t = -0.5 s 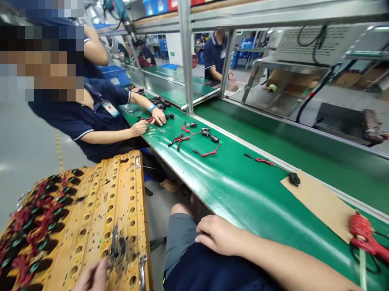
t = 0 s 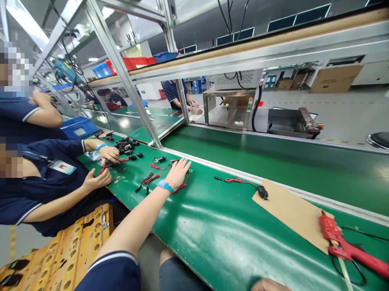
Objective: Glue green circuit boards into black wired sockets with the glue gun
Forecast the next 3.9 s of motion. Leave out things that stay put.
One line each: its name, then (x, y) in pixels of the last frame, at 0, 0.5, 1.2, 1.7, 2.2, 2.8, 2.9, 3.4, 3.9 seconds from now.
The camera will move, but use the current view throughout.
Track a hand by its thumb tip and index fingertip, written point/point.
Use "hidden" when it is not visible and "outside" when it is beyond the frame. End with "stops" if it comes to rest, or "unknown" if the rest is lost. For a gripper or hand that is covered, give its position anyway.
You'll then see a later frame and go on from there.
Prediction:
black wired socket with green circuit board: (185, 171) (209, 194) outside outside (324, 277) (321, 227) (321, 226) (323, 221) (326, 221)
red hot glue gun: (337, 240) (337, 240) (337, 240) (337, 240) (336, 237) (372, 249) (378, 248) (371, 245) (364, 253)
left hand: (186, 174)/(192, 166) (205, 198)/(206, 196) outside outside (269, 249)/(269, 259) (308, 218)/(306, 226) (307, 218)/(308, 227) (308, 215)/(308, 223) (311, 216)/(313, 225)

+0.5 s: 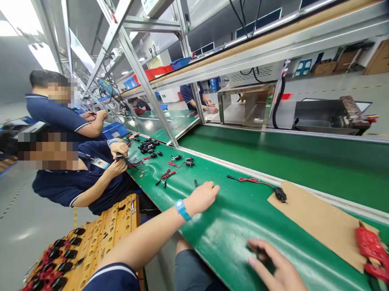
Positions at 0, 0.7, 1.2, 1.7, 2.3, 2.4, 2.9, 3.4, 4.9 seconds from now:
black wired socket with green circuit board: (218, 190) outside outside (322, 275) (343, 235) (344, 233) (347, 229) (351, 229) (355, 231)
red hot glue gun: (374, 255) (374, 255) (374, 255) (375, 253) outside outside outside outside outside
left hand: (215, 194)/(217, 193) outside outside (273, 246)/(273, 256) (332, 225)/(329, 234) (331, 225)/(332, 236) (332, 222)/(332, 231) (336, 224)/(339, 235) (336, 226)/(337, 235)
right hand: (247, 253)/(245, 233) outside outside outside outside outside outside outside outside

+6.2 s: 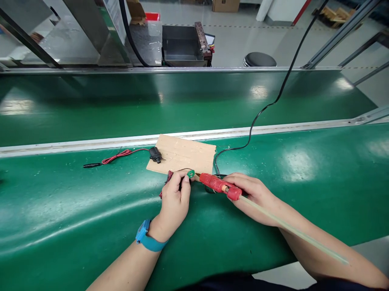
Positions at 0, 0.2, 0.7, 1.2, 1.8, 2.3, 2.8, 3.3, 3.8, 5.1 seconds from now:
black wired socket with green circuit board: (190, 179) (184, 180) (164, 248) (158, 271) (170, 265) (169, 271) (171, 278) (189, 288) (182, 285) (171, 285)
red hot glue gun: (220, 186) (226, 178) (224, 169) stops
left hand: (188, 178)/(193, 177) (182, 176)/(187, 178) (162, 231)/(170, 242) (144, 259)/(167, 234) (166, 252)/(175, 230) (170, 250)/(181, 237) (165, 249)/(183, 264) (193, 254)/(206, 276) (187, 251)/(194, 276) (180, 287)/(191, 260)
right hand: (231, 194)/(220, 189) (233, 187)/(223, 179) (201, 208)/(187, 191) (179, 258)/(178, 263) (180, 262)/(194, 270) (180, 272)/(187, 277) (190, 245)/(187, 248) (202, 257)/(203, 259) (217, 218)/(221, 228) outside

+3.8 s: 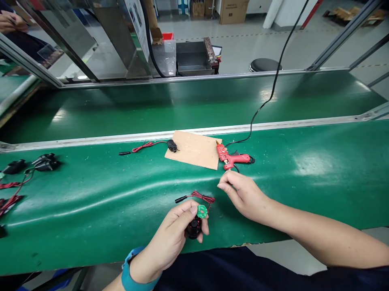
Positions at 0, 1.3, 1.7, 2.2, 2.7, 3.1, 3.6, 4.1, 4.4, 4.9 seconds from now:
black wired socket with green circuit board: (195, 225) (187, 228) (185, 228) (184, 227) (190, 226) (191, 226) (175, 208) (171, 208) (171, 209) (179, 210)
left hand: (198, 204)/(204, 222) (193, 230)/(201, 213) (191, 231)/(190, 210) (191, 228)/(182, 199) (195, 231)/(197, 218) (199, 227)/(200, 223) (182, 210)/(180, 202) (179, 212)/(175, 198) (179, 213)/(178, 200) (187, 214)/(182, 203)
right hand: (221, 186)/(224, 194) (201, 236)/(212, 242) (199, 232)/(206, 238) (188, 240)/(185, 220) (191, 229)/(190, 225) (191, 231)/(192, 227) (192, 211)/(187, 209) (178, 216)/(175, 211) (171, 212)/(173, 222) (183, 201)/(186, 208)

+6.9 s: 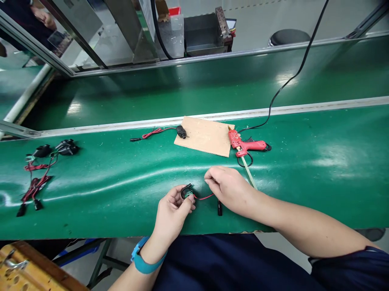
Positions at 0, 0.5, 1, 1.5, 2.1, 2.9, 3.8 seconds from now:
black wired socket with green circuit board: (188, 192) (189, 196) (187, 198) (187, 200) (182, 202) (189, 204) (187, 201)
left hand: (195, 195)/(190, 189) (198, 204)/(187, 191) (198, 207)/(185, 192) (194, 207)/(184, 193) (192, 210)/(181, 195) (201, 214)/(188, 199) (198, 210)/(187, 197)
right hand: (209, 179)/(210, 186) (205, 187)/(199, 191) (200, 195)/(204, 203) (202, 197)/(200, 202) (202, 218)/(191, 230) (202, 202)/(205, 212) (203, 198)/(204, 206)

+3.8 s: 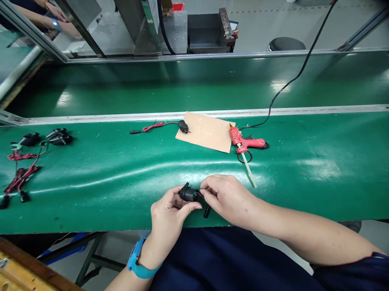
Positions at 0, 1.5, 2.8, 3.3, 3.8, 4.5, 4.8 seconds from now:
black wired socket with green circuit board: (189, 193) (191, 192) (194, 200) (192, 200) (193, 203) (189, 204) (186, 201)
left hand: (200, 202)/(188, 189) (196, 194)/(193, 190) (196, 202)/(193, 195) (193, 203)/(190, 195) (195, 205)/(192, 196) (192, 208)/(191, 211) (190, 204)/(190, 205)
right hand: (206, 191)/(206, 197) (205, 194)/(205, 203) (222, 255)/(226, 252) (218, 261)/(224, 253) (213, 252)/(218, 245) (197, 207)/(191, 202) (206, 198)/(204, 204)

